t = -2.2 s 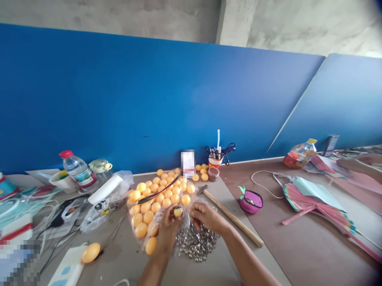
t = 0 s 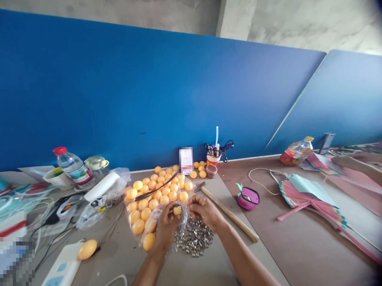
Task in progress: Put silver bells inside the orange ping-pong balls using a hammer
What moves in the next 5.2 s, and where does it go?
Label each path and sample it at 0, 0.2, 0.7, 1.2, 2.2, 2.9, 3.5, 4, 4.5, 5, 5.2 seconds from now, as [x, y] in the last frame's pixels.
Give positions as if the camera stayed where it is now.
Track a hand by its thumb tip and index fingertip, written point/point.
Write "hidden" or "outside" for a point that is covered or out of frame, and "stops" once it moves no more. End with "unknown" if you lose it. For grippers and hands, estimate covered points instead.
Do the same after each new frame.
right hand: [189, 208]/[189, 206] [188, 211]/[187, 209] [187, 213]/[184, 213] [187, 214]/[185, 214] [188, 214]/[187, 213] [187, 213]/[187, 212] [195, 220]/[192, 221] [191, 218]/[190, 220] [191, 208]/[185, 206] [188, 212]/[187, 211] [187, 212]/[186, 210]

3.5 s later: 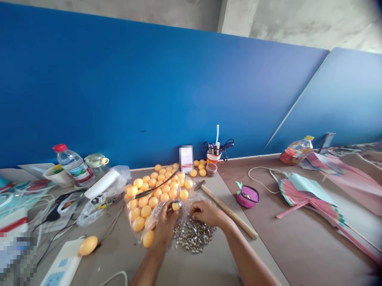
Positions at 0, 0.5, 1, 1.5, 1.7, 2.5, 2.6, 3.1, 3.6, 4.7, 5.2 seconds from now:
left hand: [179, 208]/[175, 200] [178, 209]/[175, 201] [180, 210]/[176, 202] [180, 210]/[177, 201] [181, 211]/[177, 202] [181, 214]/[178, 203] stops
right hand: [195, 217]/[192, 219] [191, 215]/[190, 218] [190, 206]/[185, 204] [187, 210]/[187, 208] [187, 210]/[186, 207] [185, 212]/[184, 211] [185, 212]/[184, 211] [186, 213]/[184, 212] [187, 214]/[187, 213] [186, 213]/[188, 216] [189, 212]/[187, 214]

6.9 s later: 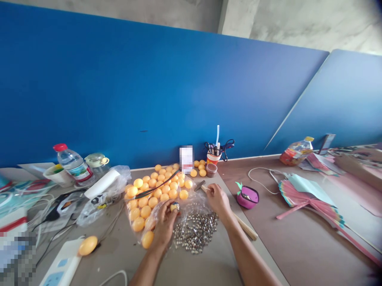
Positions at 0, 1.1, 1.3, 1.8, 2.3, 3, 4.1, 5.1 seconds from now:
wooden-handled hammer: [226, 210] [209, 211] [208, 214] [208, 213] [211, 210] [229, 207] stops
right hand: [208, 191]/[206, 190] [194, 202]/[194, 210] [194, 202]/[194, 210] [193, 201]/[195, 209] [197, 198]/[198, 206] [214, 191]/[213, 192] [191, 216]/[188, 219] [186, 206]/[187, 206]

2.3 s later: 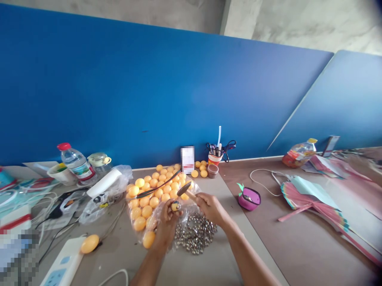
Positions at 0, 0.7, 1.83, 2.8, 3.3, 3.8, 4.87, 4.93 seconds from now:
wooden-handled hammer: [212, 211] [231, 208] stops
right hand: [198, 198]/[199, 207] [215, 192]/[214, 192] [192, 217]/[189, 219] [187, 207]/[188, 207] [185, 211]/[183, 212] stops

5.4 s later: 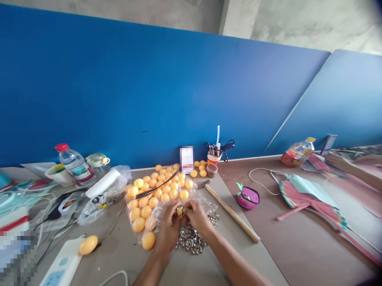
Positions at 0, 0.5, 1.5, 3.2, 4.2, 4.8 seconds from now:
orange ping-pong ball with silver bells: [180, 211] [176, 208] [173, 206] stops
wooden-handled hammer: [229, 210] [229, 210] [229, 211] [208, 213] [228, 211] [229, 211]
left hand: [181, 215]/[180, 204] [181, 209]/[176, 202] [177, 209]/[172, 201] [178, 208]/[174, 202] [177, 208]/[175, 199] [175, 206]/[172, 197]
right hand: [182, 209]/[184, 211] [189, 206]/[192, 206] [207, 193]/[204, 190] [193, 203]/[189, 205] [212, 192]/[210, 191] [195, 218]/[189, 223]

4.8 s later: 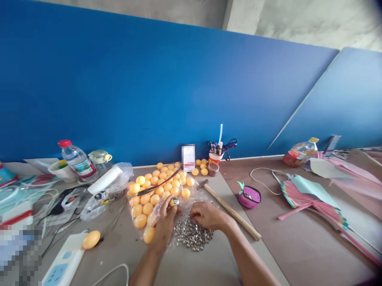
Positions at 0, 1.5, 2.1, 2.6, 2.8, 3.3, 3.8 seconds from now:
orange ping-pong ball with silver bells: [174, 202] [176, 204] [179, 206] stops
left hand: [176, 204]/[173, 195] [181, 207]/[175, 196] [183, 210]/[178, 201] [182, 210]/[178, 201] stops
right hand: [196, 216]/[190, 221] [185, 206]/[187, 207] [185, 210]/[183, 209] [182, 209]/[183, 209] [182, 209]/[184, 209] [182, 208]/[184, 210] [186, 211]/[186, 210]

